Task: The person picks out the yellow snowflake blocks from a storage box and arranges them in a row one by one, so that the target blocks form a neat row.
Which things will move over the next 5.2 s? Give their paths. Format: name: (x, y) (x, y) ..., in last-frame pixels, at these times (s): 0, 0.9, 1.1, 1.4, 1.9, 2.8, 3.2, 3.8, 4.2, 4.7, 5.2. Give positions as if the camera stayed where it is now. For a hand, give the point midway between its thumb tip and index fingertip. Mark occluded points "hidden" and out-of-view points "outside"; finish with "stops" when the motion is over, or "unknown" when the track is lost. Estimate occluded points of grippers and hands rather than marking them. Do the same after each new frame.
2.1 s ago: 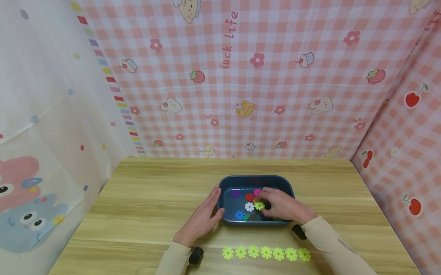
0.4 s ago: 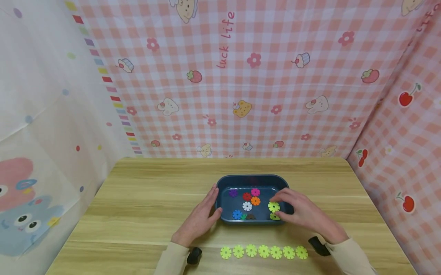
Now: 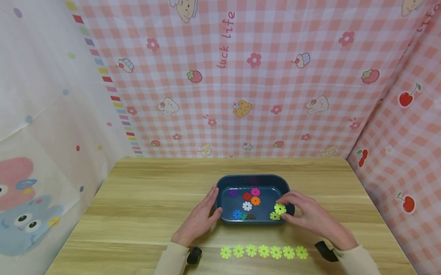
yellow snowflake block: (280, 209) (297, 218) (300, 220) (305, 224) (309, 230) (315, 246) (315, 251) stops
right hand: (275, 207) (292, 215) (295, 218) (300, 222) (305, 228) (309, 244) (309, 247) (309, 248) (304, 234) (280, 216) (268, 215)

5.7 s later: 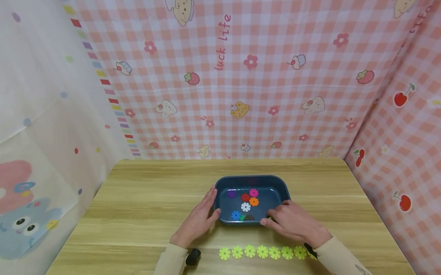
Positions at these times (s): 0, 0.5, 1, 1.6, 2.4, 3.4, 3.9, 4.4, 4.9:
yellow snowflake block: (268, 214) (262, 212) (257, 210) (257, 210) (258, 210) (257, 206) (261, 201) (266, 202) (273, 204)
right hand: (264, 218) (257, 213) (252, 205) (253, 208) (253, 208) (252, 205) (255, 201) (260, 201) (268, 203)

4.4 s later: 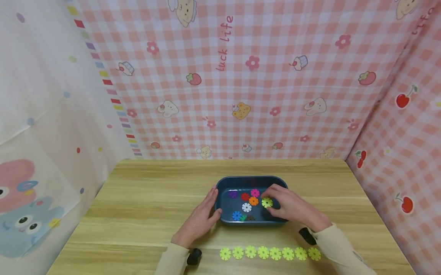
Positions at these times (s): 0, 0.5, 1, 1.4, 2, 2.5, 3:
yellow snowflake block: (267, 202) (274, 205) (284, 209) (293, 215) (306, 222) (319, 230) hidden
right hand: (261, 202) (269, 204) (278, 208) (287, 213) (299, 219) (312, 228) unknown

